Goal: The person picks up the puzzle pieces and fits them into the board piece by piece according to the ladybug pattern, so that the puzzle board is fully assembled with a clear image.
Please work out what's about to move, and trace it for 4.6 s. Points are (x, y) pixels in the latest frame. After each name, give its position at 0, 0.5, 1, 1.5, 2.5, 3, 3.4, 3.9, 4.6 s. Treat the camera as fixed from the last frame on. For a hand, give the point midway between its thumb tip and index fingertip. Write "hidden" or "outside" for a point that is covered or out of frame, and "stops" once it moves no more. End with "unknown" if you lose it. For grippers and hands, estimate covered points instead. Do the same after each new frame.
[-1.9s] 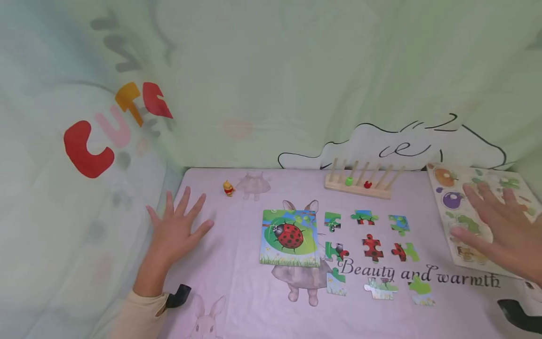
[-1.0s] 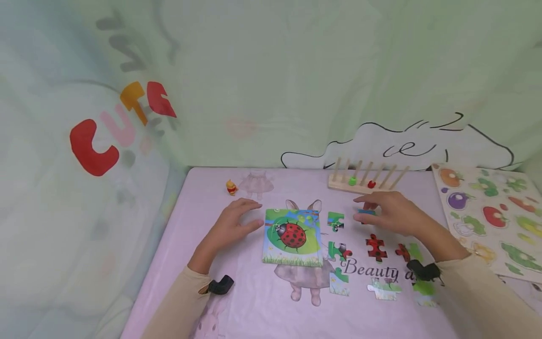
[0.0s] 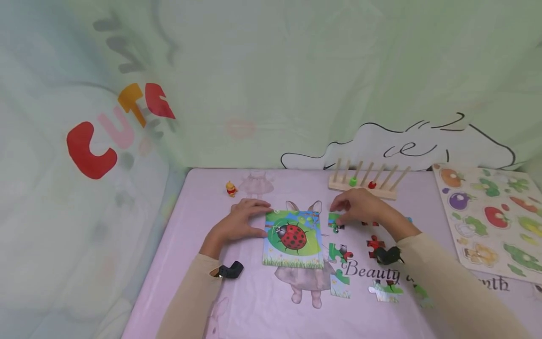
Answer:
green corner puzzle piece: (335, 222) (335, 222) (334, 222) (334, 222) (314, 220) (296, 222) (282, 225) (275, 225) (275, 224)
right hand: (345, 217) (346, 219) (346, 218) (348, 218) (325, 212) (307, 213) (296, 216) stops

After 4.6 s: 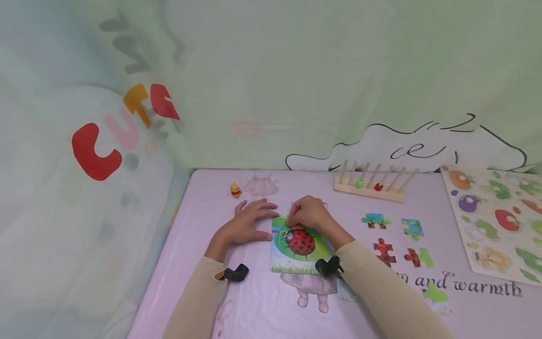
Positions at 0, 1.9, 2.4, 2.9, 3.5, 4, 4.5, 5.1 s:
right hand: (301, 221) (307, 219) (307, 219) (307, 219) (326, 212) (367, 210) (385, 214) (387, 218)

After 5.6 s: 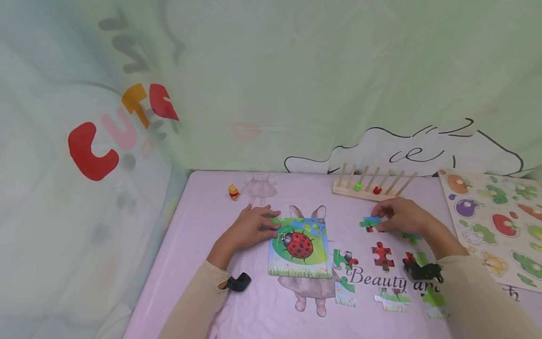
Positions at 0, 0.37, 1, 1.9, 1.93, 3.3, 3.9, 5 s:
blue, green and red edge puzzle piece: (372, 223) (372, 223) (349, 218) (315, 227) (313, 227) (301, 227) stops
right hand: (385, 222) (385, 222) (364, 213) (330, 223) (329, 223) (313, 223) (313, 224) (320, 224)

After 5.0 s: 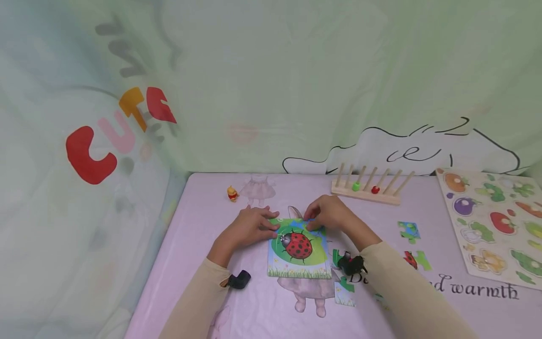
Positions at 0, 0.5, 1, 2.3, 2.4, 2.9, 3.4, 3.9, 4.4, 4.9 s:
left hand: (291, 231) (302, 228) (301, 227) (303, 228) stops
right hand: (318, 224) (320, 225) (320, 227) (318, 228) (318, 228) (319, 228) (320, 227) (362, 222) (407, 228) (417, 229)

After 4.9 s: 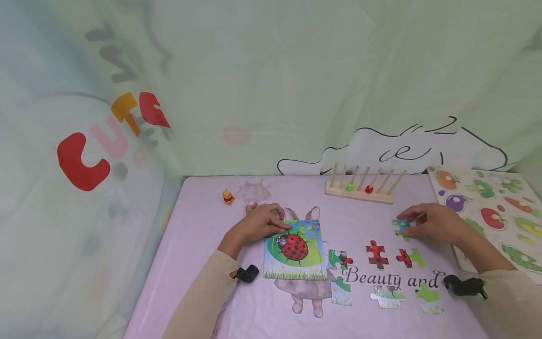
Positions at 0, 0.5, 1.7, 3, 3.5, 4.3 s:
blue corner puzzle piece: (403, 228) (402, 227) (325, 230) (309, 231) stops
left hand: (301, 230) (300, 230) (301, 230) (301, 230) (301, 230) (315, 233)
right hand: (410, 227) (409, 225) (335, 223) (322, 227) stops

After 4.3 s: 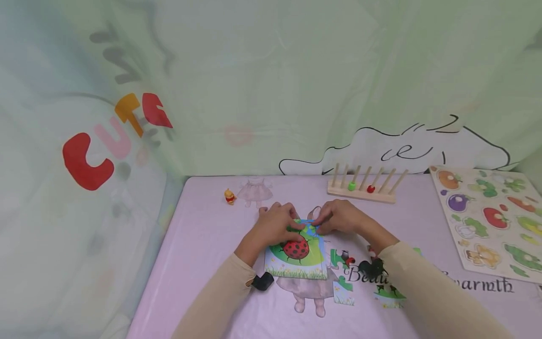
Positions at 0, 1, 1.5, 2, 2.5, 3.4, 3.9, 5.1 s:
ladybug puzzle board: (296, 249) (295, 249) (296, 249) (295, 248) (295, 248) (300, 245) (301, 245) (308, 244)
green puzzle piece with ladybug head: (341, 258) (341, 258) (341, 258) (341, 258) (341, 258) (340, 257) (340, 258) (315, 244)
left hand: (317, 232) (317, 231) (316, 231) (298, 233) (293, 236) (298, 231) (298, 231) (303, 235)
right hand: (327, 227) (325, 223) (324, 221) (325, 222) (327, 221) (355, 258) (357, 256) (332, 237)

